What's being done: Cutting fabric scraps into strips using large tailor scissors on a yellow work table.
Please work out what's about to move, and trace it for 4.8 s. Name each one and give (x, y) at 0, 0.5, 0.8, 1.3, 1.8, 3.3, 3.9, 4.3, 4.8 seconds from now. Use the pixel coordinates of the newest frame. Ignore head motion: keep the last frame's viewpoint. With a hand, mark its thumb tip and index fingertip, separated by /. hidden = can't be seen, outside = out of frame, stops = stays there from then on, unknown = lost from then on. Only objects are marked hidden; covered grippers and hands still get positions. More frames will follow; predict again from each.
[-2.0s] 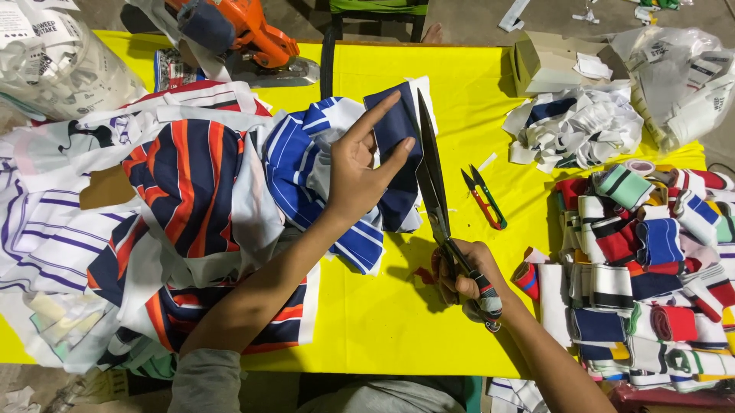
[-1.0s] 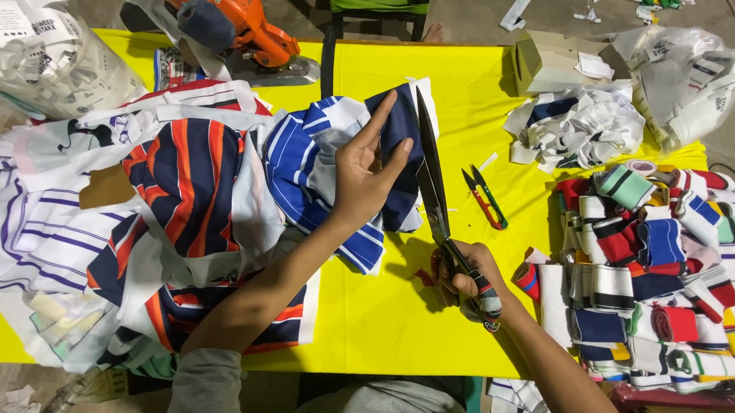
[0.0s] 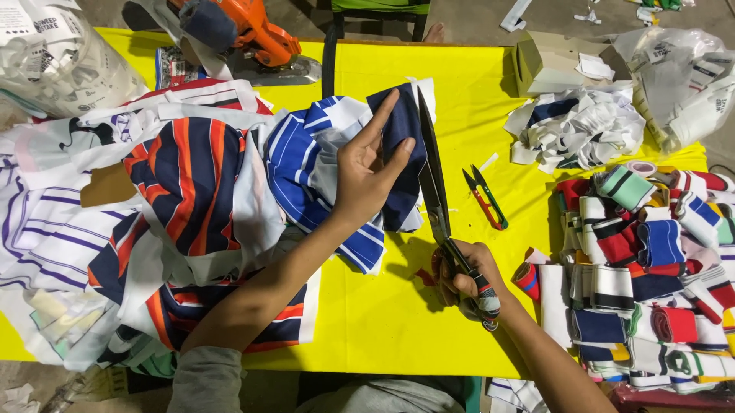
right hand: (453, 283)/(442, 280) (454, 285)/(444, 279) (452, 280)/(442, 279) (449, 281)/(443, 280) (442, 271)/(443, 284) (450, 285)/(441, 282) (443, 277)/(440, 282) (438, 272)/(442, 286) (438, 269)/(445, 286)

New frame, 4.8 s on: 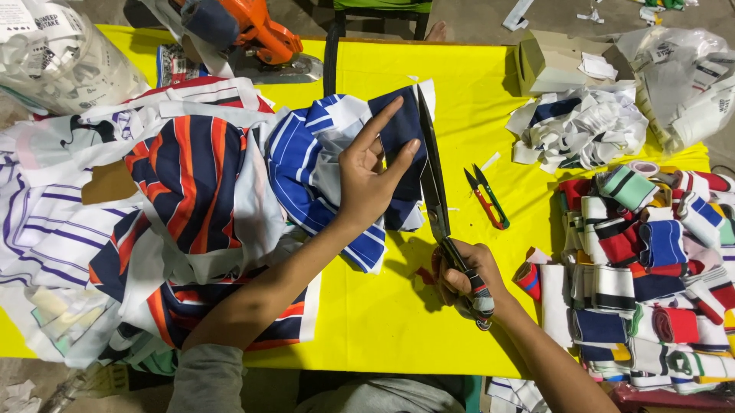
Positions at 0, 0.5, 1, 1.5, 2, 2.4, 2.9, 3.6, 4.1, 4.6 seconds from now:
left hand: (413, 149)/(394, 102) (404, 133)/(386, 87) (415, 147)/(390, 94) (418, 153)/(390, 97) (420, 154)/(391, 98) (419, 154)/(391, 98) (422, 156)/(395, 99) (417, 153)/(391, 96) (402, 139)/(378, 86) (415, 144)/(392, 88)
right hand: (439, 269)/(446, 287) (445, 283)/(442, 283) (452, 290)/(442, 283) (450, 284)/(440, 280) (444, 277)/(442, 283) (443, 280)/(441, 287) (446, 281)/(441, 283) (442, 274)/(445, 284) (439, 273)/(447, 284) (448, 291)/(442, 283)

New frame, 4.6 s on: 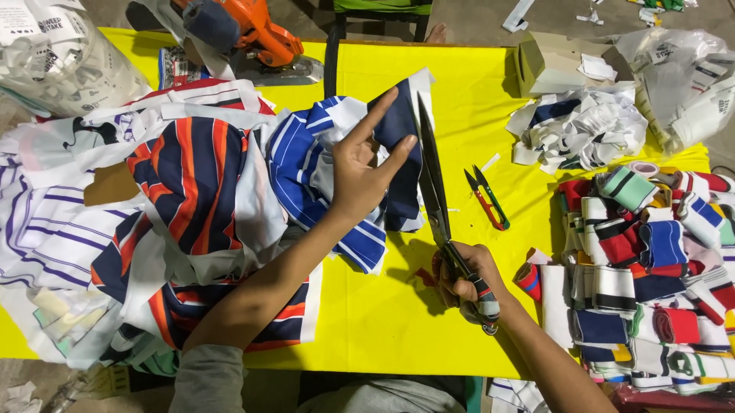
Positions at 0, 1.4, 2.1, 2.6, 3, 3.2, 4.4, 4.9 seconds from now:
left hand: (417, 145)/(393, 89) (416, 155)/(386, 102) (414, 153)/(386, 101) (413, 149)/(384, 96) (408, 143)/(380, 90) (402, 136)/(374, 84) (410, 143)/(398, 101) (415, 148)/(404, 108)
right hand: (449, 291)/(442, 283) (448, 284)/(441, 283) (439, 275)/(440, 284) (435, 270)/(443, 285) (434, 268)/(443, 284) (438, 269)/(444, 285) (446, 288)/(440, 285) (445, 282)/(442, 284)

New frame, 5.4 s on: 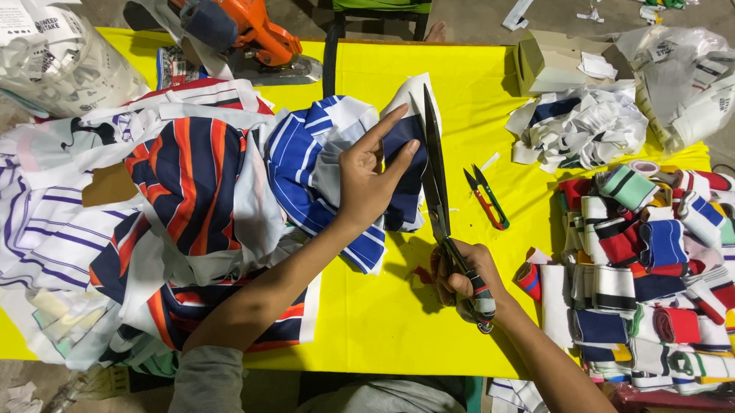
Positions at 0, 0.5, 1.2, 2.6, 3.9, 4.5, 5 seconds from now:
navy fabric strip with pale backing: (408, 155) (407, 155) (407, 155) (416, 162) stops
left hand: (413, 149)/(400, 106) (414, 150)/(401, 105) (412, 150)/(397, 104) (415, 156)/(405, 108) (421, 159)/(413, 109) (425, 164)/(417, 114) (426, 164)/(419, 113)
right hand: (444, 280)/(440, 287) (440, 275)/(442, 286) (436, 269)/(443, 287) (449, 285)/(443, 285) (446, 271)/(448, 280) (448, 265)/(452, 278) (443, 265)/(451, 280)

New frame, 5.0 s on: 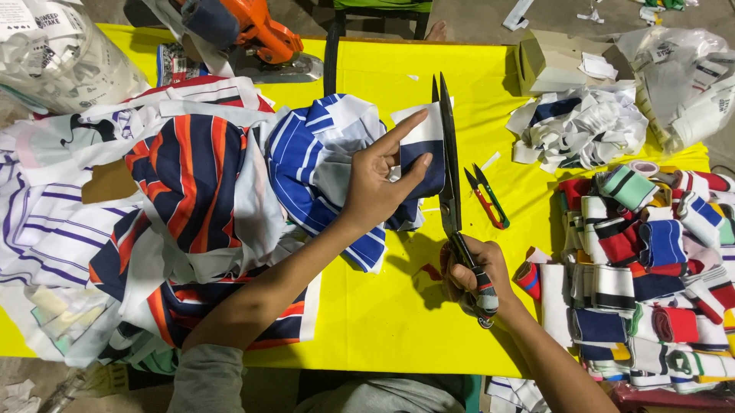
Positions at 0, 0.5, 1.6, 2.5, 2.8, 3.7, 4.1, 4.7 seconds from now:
large tailor scissors: (451, 215) (453, 213) (470, 192) (446, 165) stops
navy fabric strip with pale backing: (423, 163) (423, 164) (406, 176) (423, 189) (436, 202) (435, 192) (429, 191) (427, 200)
left hand: (428, 163)/(422, 112) (431, 164)/(426, 114) (405, 139)/(395, 91) (425, 157)/(431, 121) (449, 194)/(465, 177) (436, 179)/(446, 174) (439, 170)/(437, 167) (445, 171)/(442, 182)
right hand: (444, 264)/(452, 279) (451, 269)/(452, 276) (455, 230)/(466, 250) (421, 210)/(412, 196) (448, 212)/(437, 207) (444, 207)/(449, 187) (431, 208)/(430, 208) (439, 196)/(434, 182)

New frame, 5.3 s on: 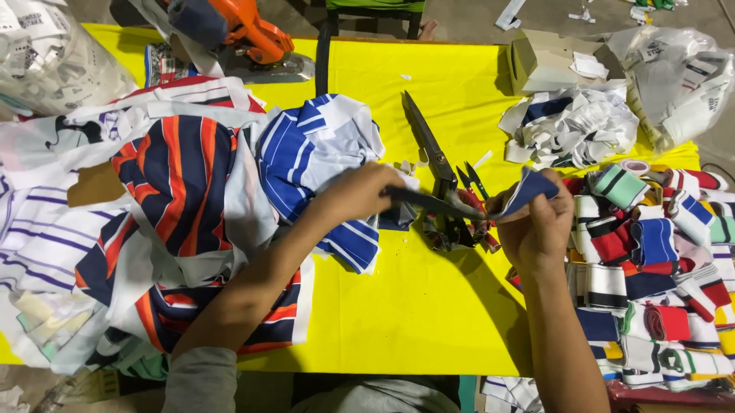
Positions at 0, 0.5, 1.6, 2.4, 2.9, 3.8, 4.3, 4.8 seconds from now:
navy fabric strip with pale backing: (459, 208) (395, 200) (434, 217) (386, 187) (362, 170) (419, 224) (422, 201) (418, 202)
left hand: (390, 208)/(403, 198) (372, 143)/(374, 118) (435, 214)/(430, 209) (363, 104)/(365, 100) (329, 89)/(318, 66) (427, 181)/(430, 174) (410, 196)/(414, 186) (405, 188)/(431, 182)
right hand: (536, 197)/(528, 194) (418, 272)/(407, 267) (466, 197)/(454, 192) (404, 259)/(399, 260) (421, 239)/(413, 220) (444, 199)/(440, 195) (444, 204)/(441, 194) (447, 199)/(438, 186)

